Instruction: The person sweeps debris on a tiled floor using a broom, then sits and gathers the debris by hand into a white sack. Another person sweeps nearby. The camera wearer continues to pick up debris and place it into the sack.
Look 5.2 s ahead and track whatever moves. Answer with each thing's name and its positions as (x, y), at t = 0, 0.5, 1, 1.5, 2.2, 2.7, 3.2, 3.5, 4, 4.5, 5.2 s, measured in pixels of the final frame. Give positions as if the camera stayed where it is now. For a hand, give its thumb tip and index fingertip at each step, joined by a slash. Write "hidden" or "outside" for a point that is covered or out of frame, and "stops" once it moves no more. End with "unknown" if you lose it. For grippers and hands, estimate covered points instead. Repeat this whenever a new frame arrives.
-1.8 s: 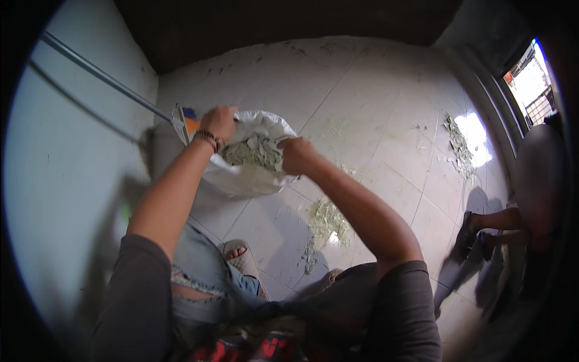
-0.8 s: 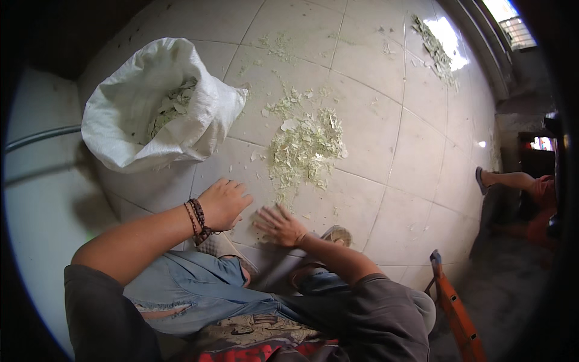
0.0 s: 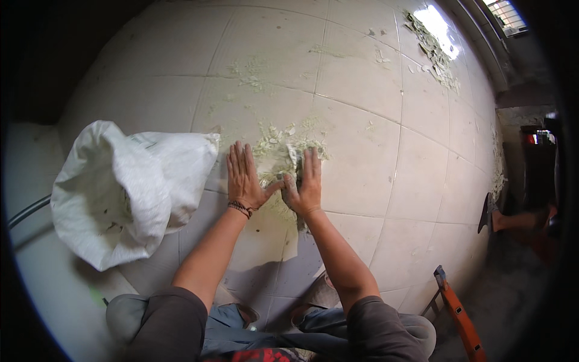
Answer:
pile of pale green paint flakes: (280, 158) (282, 171) (281, 169) (276, 190) (277, 180) (267, 172) (297, 182) (282, 117) (271, 200) (271, 200) (260, 152)
left hand: (281, 188)/(243, 151) (282, 169)/(250, 137) (276, 166)/(241, 138) (269, 163)/(253, 139) (261, 179)/(255, 150) (260, 182)/(260, 162) (259, 188)/(271, 163) (104, 203)/(137, 141) (83, 165)/(103, 152) (93, 165)/(97, 153) (241, 200)/(232, 185)
right hand: (292, 175)/(313, 150) (295, 137)/(300, 110) (237, 108)/(232, 96) (280, 187)/(278, 156) (281, 209)/(312, 179) (272, 178)/(271, 164) (287, 179)/(281, 163) (133, 157)/(143, 133) (123, 127)/(125, 131) (276, 204)/(312, 188) (260, 152)/(282, 124)

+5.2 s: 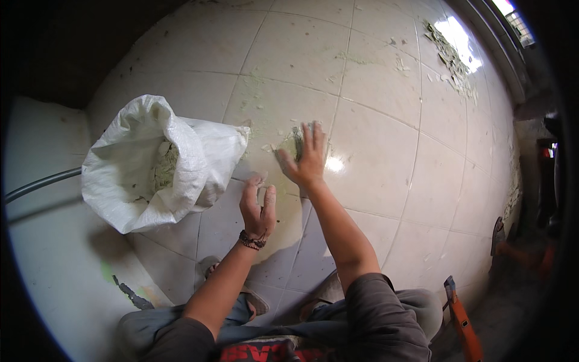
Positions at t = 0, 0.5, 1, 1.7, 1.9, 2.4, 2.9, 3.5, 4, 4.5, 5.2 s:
pile of pale green paint flakes: (289, 148) (281, 146) (275, 161) (163, 155) (143, 154) (223, 147) (275, 145) (278, 148) (278, 148) (278, 149) (275, 153)
left hand: (270, 189)/(262, 174) (284, 153)/(271, 133) (251, 156)/(262, 142) (124, 149)/(137, 117) (104, 144)/(123, 127) (254, 205)/(246, 186) (273, 192)/(232, 180) (282, 202)/(235, 183) (281, 202)/(234, 183) (282, 202)/(238, 181) (280, 193)/(239, 181)
right hand: (290, 147)/(312, 123) (288, 145)/(284, 136) (294, 145)/(279, 142) (199, 94)/(165, 97) (129, 113)/(137, 124) (293, 174)/(320, 159) (263, 155)/(294, 131) (244, 91)/(241, 81) (265, 100)/(263, 86) (258, 154)/(260, 140) (218, 131)/(219, 125)

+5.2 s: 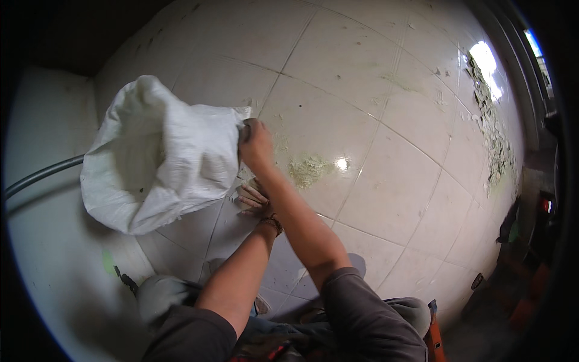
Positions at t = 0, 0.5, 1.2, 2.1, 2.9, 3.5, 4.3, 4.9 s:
white woven sack: (163, 156) (163, 156) (159, 150) (169, 143) stops
pile of pale green paint flakes: (308, 170) (308, 170) (308, 170) (308, 170) (308, 170) (310, 166) (343, 158) (343, 158)
left hand: (300, 203)/(259, 184) (297, 201)/(253, 181) (225, 154)/(216, 133) (234, 204)/(200, 211) (285, 117)/(259, 82) (300, 183)/(260, 155) (323, 192)/(302, 164) (320, 164)/(307, 133)
right hand: (248, 131)/(249, 126) (367, 186)/(384, 179) (362, 185)/(381, 178) (364, 184)/(383, 178) (362, 189)/(382, 181) unknown

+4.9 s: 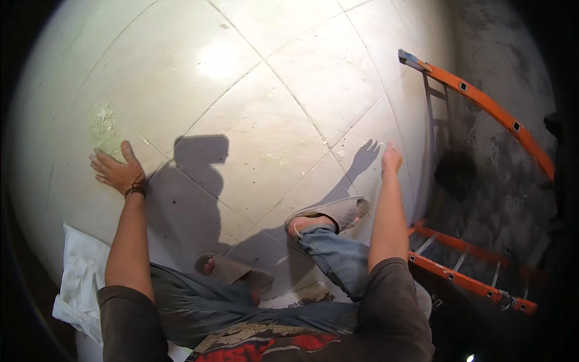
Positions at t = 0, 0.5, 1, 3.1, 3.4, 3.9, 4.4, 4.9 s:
pile of pale green paint flakes: (106, 129) (106, 129) (106, 129) (106, 129) (106, 129) (103, 136) (118, 151) (113, 141)
left hand: (125, 141)/(94, 150) (113, 143)/(87, 150) (107, 140)/(83, 147) (135, 134)/(106, 145) (140, 127)/(108, 139) (138, 128)/(106, 143) (122, 141)/(97, 168) (167, 134)/(150, 170)
right hand: (388, 140)/(388, 144) (233, 138)/(259, 114) (298, 157)/(322, 162) (192, 156)/(200, 123) (146, 84)/(152, 52) (125, 125)/(101, 114) (117, 131)/(102, 135) (128, 136)/(103, 124)

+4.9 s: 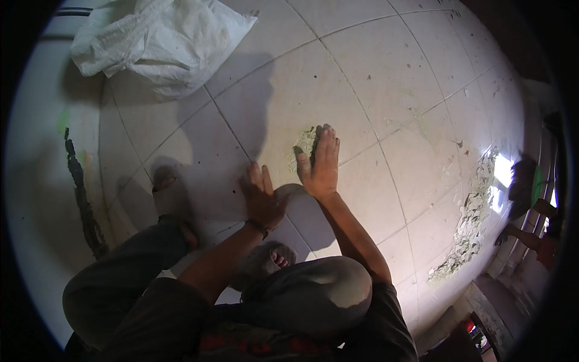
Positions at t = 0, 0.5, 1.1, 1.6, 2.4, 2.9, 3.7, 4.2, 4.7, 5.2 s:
white woven sack: (163, 43) (163, 43) (163, 43) (163, 43) (163, 57) (175, 110) (199, 119) (168, 107) (162, 109) (162, 109)
pile of pale green paint flakes: (306, 149) (294, 156) hidden hidden (295, 168) (295, 168) (295, 168) (295, 168) (305, 151) (304, 154)
left hand: (289, 192)/(264, 166) (279, 161)/(268, 133) (259, 166)/(247, 133) (169, 41)/(155, 5) (189, 113)/(205, 97) (203, 215)/(229, 189) (143, 82)/(151, 71) (101, 67)/(113, 48) (41, 124)/(46, 84) (46, 100)/(55, 65)
right hand: (302, 155)/(324, 132) (309, 167)/(330, 143) (282, 154)/(287, 142) (287, 148)/(295, 155) (339, 138)/(338, 162) (154, 58)/(161, 69) (153, 81)/(163, 71) (304, 179)/(341, 169) (291, 161)/(335, 160) (293, 175)/(333, 181)

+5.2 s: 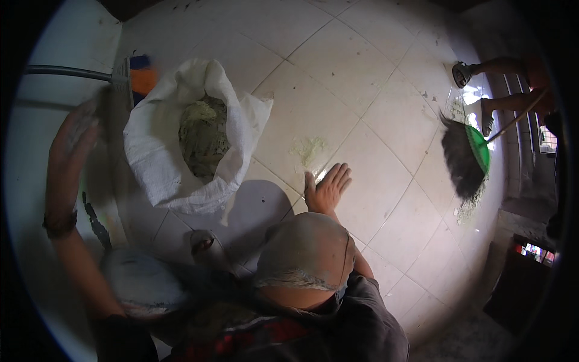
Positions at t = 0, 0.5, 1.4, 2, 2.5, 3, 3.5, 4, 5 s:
pile of pale green paint flakes: (309, 152) (310, 153) (304, 149) (311, 154) (307, 148) (298, 140) (312, 165) (305, 157) (305, 155)
left hand: (93, 126)/(90, 102) (80, 146)/(80, 123) (88, 153)/(83, 127) (98, 149)/(92, 122) (94, 147)/(86, 121) (105, 146)/(101, 116) (107, 141)/(106, 113) (110, 143)/(105, 112) (101, 165)/(93, 131)
right hand: (307, 171)/(340, 164) (320, 151)/(347, 141) (297, 154)/(328, 133) (265, 184)/(272, 161) (297, 143)/(311, 127) (290, 134)/(298, 121) (303, 154)/(319, 143) (294, 163)/(326, 148) (294, 154)/(320, 137)

